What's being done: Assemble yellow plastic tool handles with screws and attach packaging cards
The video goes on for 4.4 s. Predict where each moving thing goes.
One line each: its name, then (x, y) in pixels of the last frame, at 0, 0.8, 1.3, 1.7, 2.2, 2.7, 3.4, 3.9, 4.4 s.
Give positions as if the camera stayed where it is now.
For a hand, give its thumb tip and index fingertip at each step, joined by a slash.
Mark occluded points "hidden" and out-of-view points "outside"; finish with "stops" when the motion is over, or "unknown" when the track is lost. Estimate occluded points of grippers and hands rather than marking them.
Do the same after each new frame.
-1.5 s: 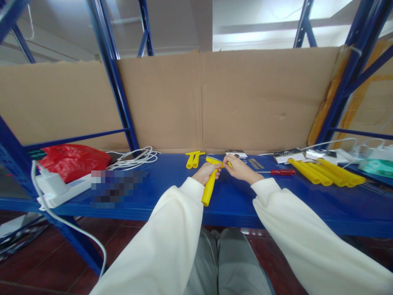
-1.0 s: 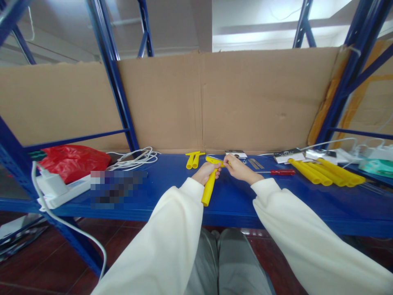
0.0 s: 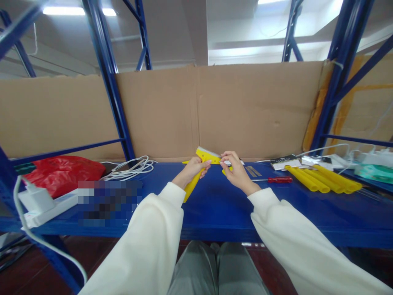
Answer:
yellow plastic scraper with metal blade: (198, 173) (199, 173) (201, 172) (202, 171) (205, 170) (206, 170) (206, 171) (200, 172) (197, 174)
left hand: (215, 160)/(207, 167) (217, 159)/(208, 167) (218, 162)/(210, 169) (217, 164)/(211, 170) (216, 165)/(213, 169) (217, 167)/(214, 169) (217, 167)/(215, 170) (208, 167)/(207, 169) (206, 172)/(205, 171)
right hand: (221, 162)/(220, 163) (221, 161)/(221, 164) (218, 163)/(220, 166) (217, 163)/(222, 167) (216, 165)/(222, 161) (215, 167)/(221, 164) (216, 169)/(220, 165) (240, 163)/(242, 164) (273, 181)/(271, 181)

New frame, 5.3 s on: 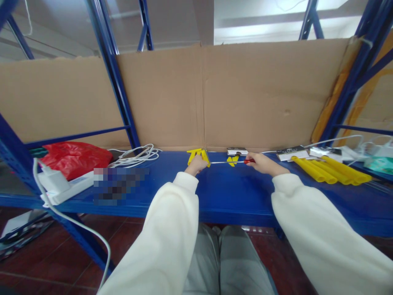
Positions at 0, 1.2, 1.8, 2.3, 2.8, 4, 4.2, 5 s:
right hand: (247, 163)/(245, 163) (247, 165)/(246, 166) (246, 166)/(245, 167) (238, 172)/(242, 172) (238, 169)/(243, 173) (239, 170)/(243, 171) (238, 171)/(241, 172) (240, 169)/(243, 171)

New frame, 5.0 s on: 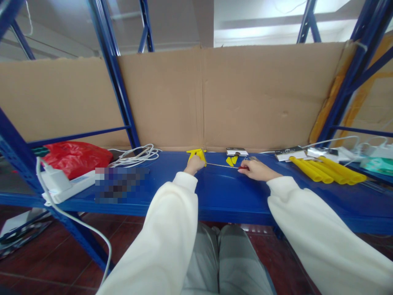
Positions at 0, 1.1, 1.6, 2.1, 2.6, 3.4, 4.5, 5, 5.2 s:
yellow plastic scraper with metal blade: (198, 162) (199, 162) (199, 163) (199, 162) (199, 162) (199, 163) (199, 163) (198, 170) (198, 171)
red-handled screwdriver: (233, 168) (233, 168) (233, 168) (234, 168) (234, 168) (235, 170) (240, 169) (242, 169) (243, 168)
left hand: (202, 165)/(202, 165) (202, 164)/(201, 165) (202, 164)/(202, 164) (202, 165)/(203, 163) (202, 165)/(203, 164) (203, 164)/(203, 164) (203, 162)/(203, 161) (207, 171)/(206, 162) (208, 171)/(205, 163)
right hand: (239, 169)/(242, 171) (238, 172)/(240, 170) (239, 172)/(240, 169) (237, 172)/(240, 170) (237, 172)/(239, 170) (242, 172)/(242, 172) (244, 171)/(243, 168) (248, 170)/(248, 171) (253, 169)/(252, 171)

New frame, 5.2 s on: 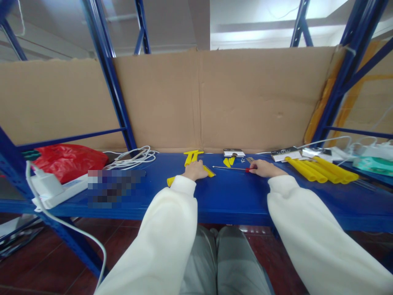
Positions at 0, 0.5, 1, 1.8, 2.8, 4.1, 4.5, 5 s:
yellow plastic scraper with metal blade: (195, 173) (196, 170) (197, 170) (198, 168) (205, 168) stops
red-handled screwdriver: (240, 169) (247, 169) stops
left hand: (205, 172)/(202, 165) (202, 168)/(201, 165) (202, 170)/(207, 165) (204, 168)/(208, 162) (211, 167)/(218, 163) stops
right hand: (250, 170)/(249, 172) (258, 170)/(254, 169) (252, 164)/(243, 162) (245, 162)/(241, 164) (228, 161)/(227, 164) (221, 165)/(222, 167) (223, 160)/(224, 155) (223, 162)/(224, 155)

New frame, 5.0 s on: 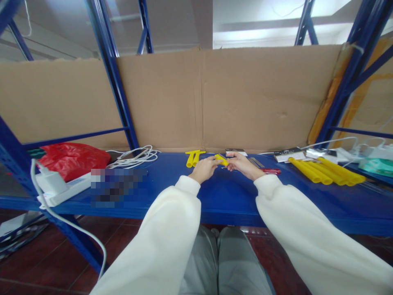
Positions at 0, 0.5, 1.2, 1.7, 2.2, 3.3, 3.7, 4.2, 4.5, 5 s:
left hand: (215, 167)/(222, 162) (216, 157)/(217, 143) (215, 163)/(210, 153) (217, 165)/(210, 154) (218, 166)/(213, 154) (221, 171)/(223, 156) stops
right hand: (226, 162)/(226, 155) (249, 159)/(243, 156) (249, 164)/(241, 163) (249, 164)/(245, 166) (237, 158)/(236, 160) (223, 158)/(225, 159) (222, 158)/(225, 160) stops

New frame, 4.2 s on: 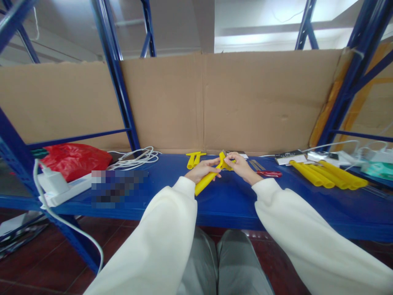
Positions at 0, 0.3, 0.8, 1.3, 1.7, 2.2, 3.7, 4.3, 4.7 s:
red-handled screwdriver: (257, 173) (257, 173) (257, 173) (257, 173) (257, 173) (257, 173) (251, 172) (241, 161) (241, 162)
left hand: (221, 171)/(225, 157) (222, 170)/(226, 156) (222, 172)/(225, 158) (222, 172)/(226, 158) (222, 171)/(226, 157) (222, 171)/(226, 157) (215, 166)/(209, 154) stops
right hand: (222, 158)/(226, 162) (222, 157)/(225, 161) (221, 158)/(226, 161) (223, 158)/(227, 156) (222, 158)/(225, 158) (222, 158)/(225, 158) (252, 171)/(256, 171) (246, 165)/(246, 164) (247, 164)/(247, 164)

